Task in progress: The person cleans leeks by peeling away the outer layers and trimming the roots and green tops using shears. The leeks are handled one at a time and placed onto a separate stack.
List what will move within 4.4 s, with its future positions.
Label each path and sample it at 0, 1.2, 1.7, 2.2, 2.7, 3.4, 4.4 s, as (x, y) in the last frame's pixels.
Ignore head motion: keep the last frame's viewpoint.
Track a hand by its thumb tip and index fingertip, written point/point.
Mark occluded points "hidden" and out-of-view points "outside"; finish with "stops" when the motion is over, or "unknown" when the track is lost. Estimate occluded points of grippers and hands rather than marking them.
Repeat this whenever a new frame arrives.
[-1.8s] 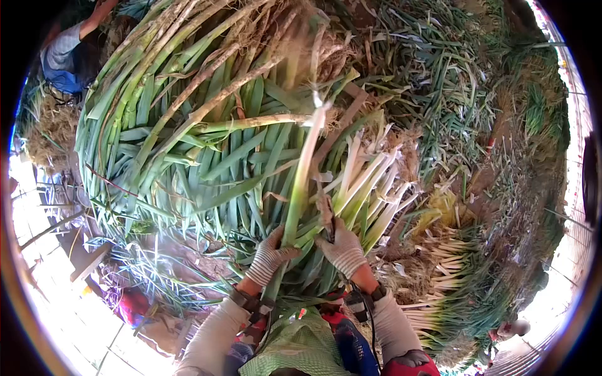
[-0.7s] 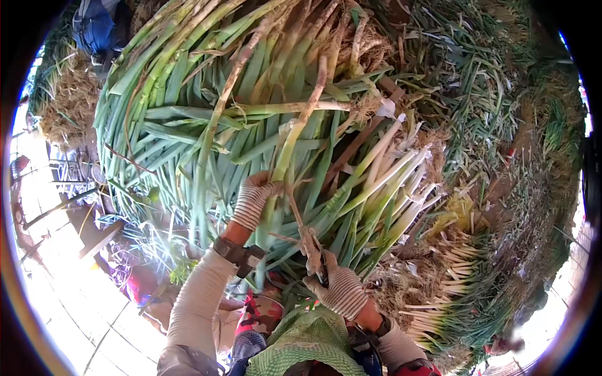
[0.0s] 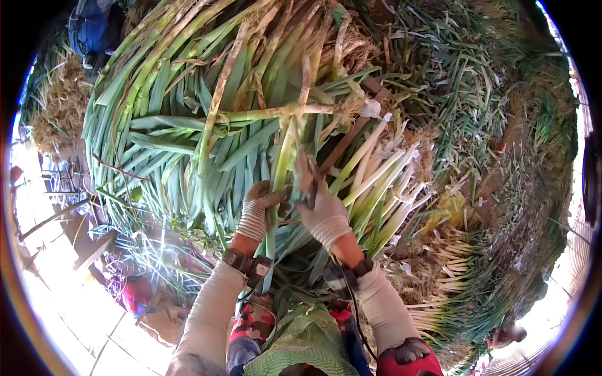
shears: (306, 176) (363, 201) (272, 212) (315, 275) (308, 248) (317, 205) (363, 220)
leek: (285, 158) (344, 197) hidden hidden hidden hidden hidden
leek: (208, 130) (208, 130) (212, 130) (289, 202) (287, 200) (295, 197) (338, 239)
left hand: (282, 195)/(277, 184) (340, 238)/(336, 223) (217, 151)/(201, 140) (294, 235)/(291, 219) (283, 228)/(287, 222) (293, 229)/(297, 227) (317, 278)/(318, 271)
right hand: (300, 204)/(320, 187) (355, 224)/(365, 210) (275, 246)/(285, 216) (316, 305)/(330, 279) (309, 277)/(325, 252) (312, 231)/(333, 213) (346, 237)/(361, 220)

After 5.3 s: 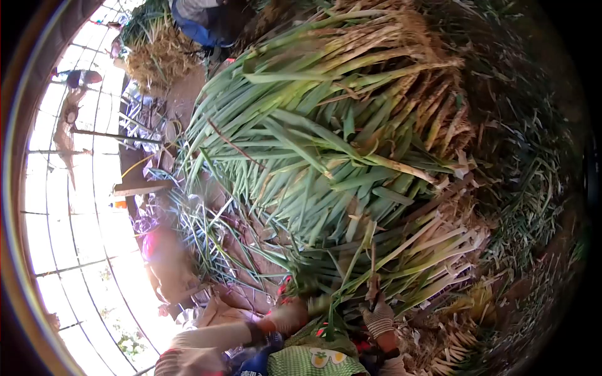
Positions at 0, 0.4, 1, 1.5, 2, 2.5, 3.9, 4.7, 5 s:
shears: (373, 282) (400, 288) (389, 252) (388, 279) (407, 255) (403, 255) hidden (352, 259) (371, 246)
leek: (378, 160) (378, 160) (362, 173) (388, 224) (395, 228) (391, 232) (391, 278) hidden hidden
thin reddish twig: (234, 147) (234, 147) (234, 147) (234, 147) (234, 147) (234, 147) (234, 147) (234, 147) (217, 166)
leafy weed sprig: (318, 304) (570, 184) hidden hidden hidden hidden hidden hidden hidden
left hand: (301, 324)/(303, 321) (527, 201)/(527, 174) (340, 181)/(335, 167) (378, 253)/(369, 247) (383, 267)/(379, 259) (378, 267)/(379, 258) (375, 293)/(372, 277) (220, 139)/(229, 147) (227, 209)/(228, 207)
right hand: (361, 308)/(377, 296) (388, 307)/(403, 292) (377, 269)/(390, 262) (377, 296)/(390, 291) (396, 273)/(408, 271) (394, 270)/(407, 269) (404, 299)/(417, 288) (346, 284)/(357, 264) (367, 264)/(378, 251)

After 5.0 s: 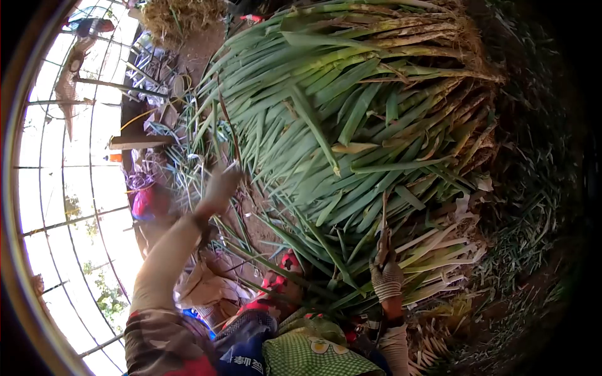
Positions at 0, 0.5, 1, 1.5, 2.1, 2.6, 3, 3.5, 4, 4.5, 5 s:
shears: (384, 243) (385, 203) (386, 232) (393, 244) (383, 226) (387, 233) (402, 254) (397, 286) (402, 265) (405, 290) (385, 326)
thin reddish twig: (230, 130) (257, 142) (291, 159) (333, 180) hidden hidden hidden hidden hidden hidden hidden
leek: hidden hidden hidden hidden hidden (353, 38) (395, 117) (424, 240) (420, 235) (430, 256) (414, 272)
pair of leeks: hidden hidden hidden hidden hidden hidden (392, 100) (425, 231) (421, 227) stops
left hand: (236, 179)/(237, 177) (181, 220)/(179, 210) (369, 129)/(380, 126) (342, 234)/(348, 235) (177, 222)/(175, 212) (323, 72)/(313, 30) (353, 152)/(354, 105) (389, 261)/(397, 232) (387, 250)/(396, 241) (405, 275)/(408, 256) (392, 301)/(393, 288)
right hand: (376, 261)/(389, 249) (375, 227)/(394, 211) (374, 248)/(387, 241) (388, 244)/(390, 244) (376, 239)/(387, 233) (371, 250)/(388, 237) (390, 266)/(399, 266) (390, 297)/(402, 291) (394, 275)/(397, 277) (395, 298)/(402, 297) (377, 340)/(386, 337)

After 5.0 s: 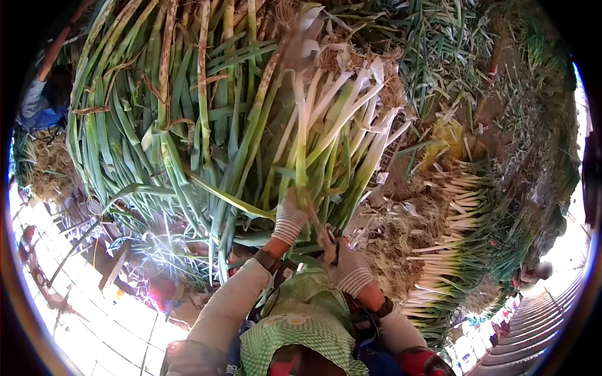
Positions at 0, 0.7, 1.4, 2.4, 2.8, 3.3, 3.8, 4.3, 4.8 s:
shears: (325, 239) (316, 153) (331, 147) (307, 190) (317, 228) (314, 210) (319, 132) (325, 147) (346, 165)
leek: (301, 162) (300, 168) (315, 191) (321, 171) (321, 171) (321, 171) hidden hidden hidden
pair of leeks: (251, 130) (251, 130) (251, 130) (261, 138) (290, 151) (302, 148) (296, 154) (298, 165) (331, 176)
left hand: (314, 206)/(305, 192) (315, 215)/(298, 198) (316, 245)/(303, 222) (254, 182)/(249, 166) (279, 188)/(270, 171) (289, 194)/(279, 183) (290, 203)/(280, 186) (291, 214)/(282, 198) (315, 229)/(316, 213)
right hand: (328, 261)/(341, 247) (312, 167)/(329, 160) (325, 164)/(336, 154) (295, 208)/(305, 190) (314, 247)/(325, 233) (311, 230)/(329, 211) (318, 142)/(331, 145) (322, 160)/(335, 155) (341, 182)/(352, 165)

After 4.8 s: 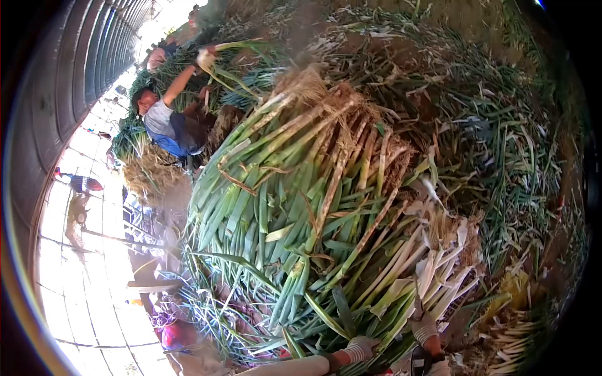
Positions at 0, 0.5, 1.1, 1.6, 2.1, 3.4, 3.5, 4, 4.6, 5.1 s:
shears: (418, 308) (400, 313) (375, 321) (389, 354) (386, 341) (434, 285) (423, 297) (402, 304) (392, 310) (391, 297)
leek: hidden (363, 265) (361, 278) (390, 311) (384, 306) (395, 293) (392, 298) hidden hidden hidden
left hand: (373, 352)/(379, 341) (341, 300)/(336, 287) (346, 300)/(346, 292) (381, 340)/(382, 326) (374, 330)/(374, 319) (374, 328)/(389, 308) (374, 324)/(387, 303) (340, 285)/(333, 274) (347, 303)/(346, 291) (337, 291)/(335, 285)
right hand: (409, 320)/(422, 309) (385, 323)/(394, 321) (366, 332)/(379, 329) (379, 368)/(396, 362) (382, 351)/(394, 348) (423, 297)/(431, 297) (413, 307)/(424, 307) (387, 312)/(397, 315) (378, 324)/(394, 317) (382, 309)/(391, 301)

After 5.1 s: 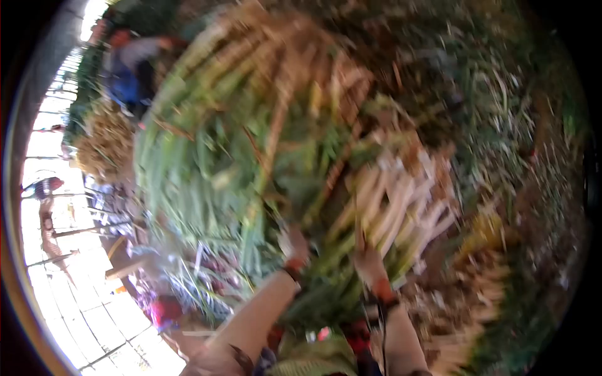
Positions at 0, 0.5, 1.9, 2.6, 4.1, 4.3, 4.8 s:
shears: (360, 240) (329, 252) (376, 304) (376, 294) (390, 223) (374, 246) (318, 247)
leek: (320, 202) (312, 211) (385, 254) (374, 256) (348, 273) (349, 277) hidden
left hand: (300, 235)/(297, 229) (297, 242)/(293, 230) (372, 281)/(364, 252) (363, 283)/(356, 260) (336, 309)/(334, 288) (335, 316)/(338, 295) (263, 228)/(243, 212)
right hand: (351, 255)/(361, 243) (329, 269)/(342, 263) (374, 313)/(380, 309) (370, 305)/(380, 306) (384, 236)/(391, 236) (370, 255)/(381, 241) (310, 271)/(322, 252)

